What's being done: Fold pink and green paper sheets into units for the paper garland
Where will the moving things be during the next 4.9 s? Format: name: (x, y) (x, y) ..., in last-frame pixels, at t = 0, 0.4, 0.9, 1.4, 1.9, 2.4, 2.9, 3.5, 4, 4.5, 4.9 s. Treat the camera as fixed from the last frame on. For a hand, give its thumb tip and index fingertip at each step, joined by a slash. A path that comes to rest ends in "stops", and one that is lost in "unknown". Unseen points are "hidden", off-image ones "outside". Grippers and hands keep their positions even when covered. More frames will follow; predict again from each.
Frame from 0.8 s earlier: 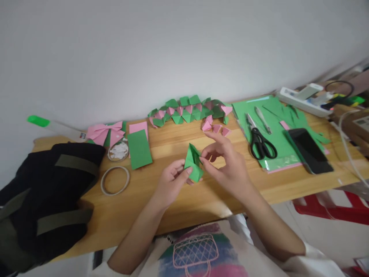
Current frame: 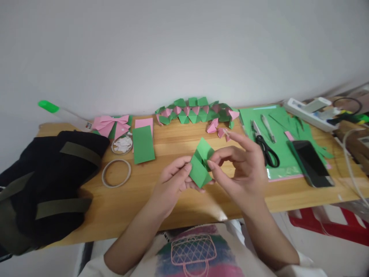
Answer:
folded green paper unit: (201, 163) (202, 165) (207, 169) (204, 170) (203, 172) (205, 171) (204, 169) (206, 166) (204, 164) (203, 161) (204, 158)
left hand: (199, 166)/(201, 163) (197, 166)/(202, 164) (198, 172)/(202, 173) (203, 175)/(201, 161) (194, 174)/(200, 153) (189, 174)/(199, 152) (191, 171)/(207, 148) (199, 166)/(204, 138) (202, 165)/(205, 139) (205, 161)/(206, 138) (201, 158)/(200, 137)
right hand: (210, 165)/(227, 134) (211, 166)/(229, 135) (218, 172)/(248, 134) (227, 168)/(264, 124) (229, 183)/(240, 140) (228, 186)/(253, 142) (225, 191)/(260, 149) (268, 188)/(229, 166) (247, 189)/(214, 170) (228, 187)/(212, 160) (218, 189)/(209, 161)

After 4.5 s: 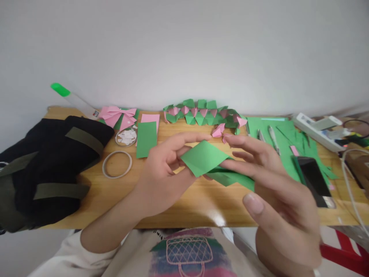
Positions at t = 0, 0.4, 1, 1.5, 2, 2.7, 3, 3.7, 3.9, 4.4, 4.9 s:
folded green paper unit: (212, 164) (212, 162) (214, 161) (211, 162) (218, 174) (213, 170) (216, 162) (225, 167) (227, 169) (226, 171) (223, 169)
left hand: (213, 165)/(218, 141) (209, 161)/(211, 140) (211, 164)/(217, 138) (207, 165)/(213, 138) (211, 173)/(223, 150) (210, 175)/(211, 154) (204, 156)/(195, 147) (220, 166)/(232, 168) (218, 179)/(244, 168) (221, 181)/(242, 176) (219, 167)/(231, 163)
right hand: (235, 195)/(222, 165) (223, 194)/(218, 165) (223, 190)/(219, 166) (231, 181)/(229, 168) (224, 175)/(226, 179) (220, 173)/(222, 185) (217, 165)/(225, 174) (225, 173)/(229, 179) (228, 176)/(232, 182) (230, 179)/(234, 186) (231, 176)/(230, 185)

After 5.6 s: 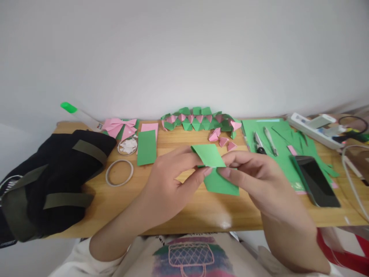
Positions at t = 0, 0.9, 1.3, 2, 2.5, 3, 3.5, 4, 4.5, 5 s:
folded green paper unit: (215, 168) (215, 171) (215, 171) (210, 167) (203, 158) (204, 160) (205, 160) (204, 163) (204, 166) (201, 169)
small white tape backing strip: (212, 166) (211, 169) (209, 167) (207, 166) (201, 159) (203, 162) hidden hidden hidden hidden
left hand: (209, 166)/(221, 167) (204, 173)/(217, 173) (203, 173)/(216, 173) (203, 172)/(212, 170) (200, 166)/(206, 165) (199, 174)/(209, 167) (199, 172)/(213, 167) (199, 174)/(207, 170) (199, 177)/(204, 175) (203, 180)/(204, 178)
right hand: (215, 171)/(214, 173) (215, 173)/(215, 173) (217, 172)/(211, 173) (212, 171)/(207, 169) (217, 175)/(216, 170) (220, 176)/(215, 172) (221, 176)/(216, 173) (218, 178)/(216, 169) (220, 179)/(219, 172) (227, 187)/(211, 182)

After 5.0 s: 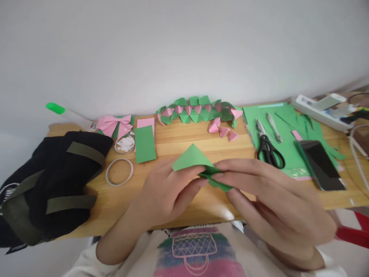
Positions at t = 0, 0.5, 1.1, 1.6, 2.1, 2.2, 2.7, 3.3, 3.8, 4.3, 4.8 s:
folded green paper unit: (201, 165) (198, 170) (199, 172) (201, 172) (202, 168) (202, 168) (202, 174) (202, 164) (197, 159) (197, 158) (194, 158)
small white tape backing strip: hidden hidden hidden hidden hidden hidden hidden hidden (197, 165) (198, 165) (178, 160)
right hand: (231, 183)/(213, 179) (235, 183)/(214, 182) (229, 185)/(215, 181) (227, 186)/(211, 178) (225, 181)/(212, 178) (224, 181)/(213, 178) (226, 186)/(213, 183) (219, 176)/(209, 174) (218, 176)/(206, 170) (217, 174)/(205, 169) (213, 170)/(202, 167)

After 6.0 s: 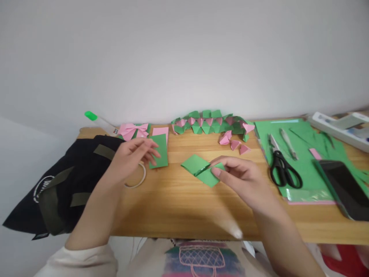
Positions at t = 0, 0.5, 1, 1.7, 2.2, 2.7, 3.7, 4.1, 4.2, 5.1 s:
folded green paper unit: (203, 170) (218, 168) (224, 172) (221, 174) (223, 176) (222, 174) (220, 179) (217, 185) (217, 186) (215, 176)
left hand: (153, 140)/(156, 148) (209, 159)/(213, 158) (210, 164)/(212, 164) (217, 167)/(226, 171) (215, 173)/(225, 172) (221, 184)/(221, 167) (223, 188)/(221, 165) (223, 176)/(215, 187) (223, 174)/(212, 189) (217, 175)/(211, 156)
right hand: (212, 169)/(211, 174) (226, 171)/(223, 161) (238, 166)/(238, 184) (234, 164)/(236, 190) (230, 164)/(230, 184) (224, 168)/(229, 180) (222, 168)/(228, 189) (218, 168)/(232, 187) (221, 167)/(234, 187) (219, 183)/(221, 186)

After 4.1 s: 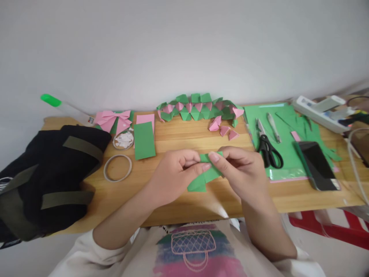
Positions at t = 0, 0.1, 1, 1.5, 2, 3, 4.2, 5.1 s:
folded green paper unit: (205, 172) (206, 174) (203, 164) (210, 166) (212, 179) (207, 175) stops
left hand: (212, 163)/(203, 175) (212, 161)/(201, 177) (206, 163)/(199, 142) (204, 164)/(201, 173) (200, 171)/(218, 175) (211, 173)/(206, 167) (218, 181)/(214, 174) (211, 166)/(210, 178)
right hand: (207, 155)/(221, 174) (210, 154)/(223, 173) (208, 171)/(209, 173) (219, 167)/(220, 159) (225, 165)/(223, 165) (219, 160)/(218, 166) (208, 162)/(217, 169) (207, 162)/(209, 164)

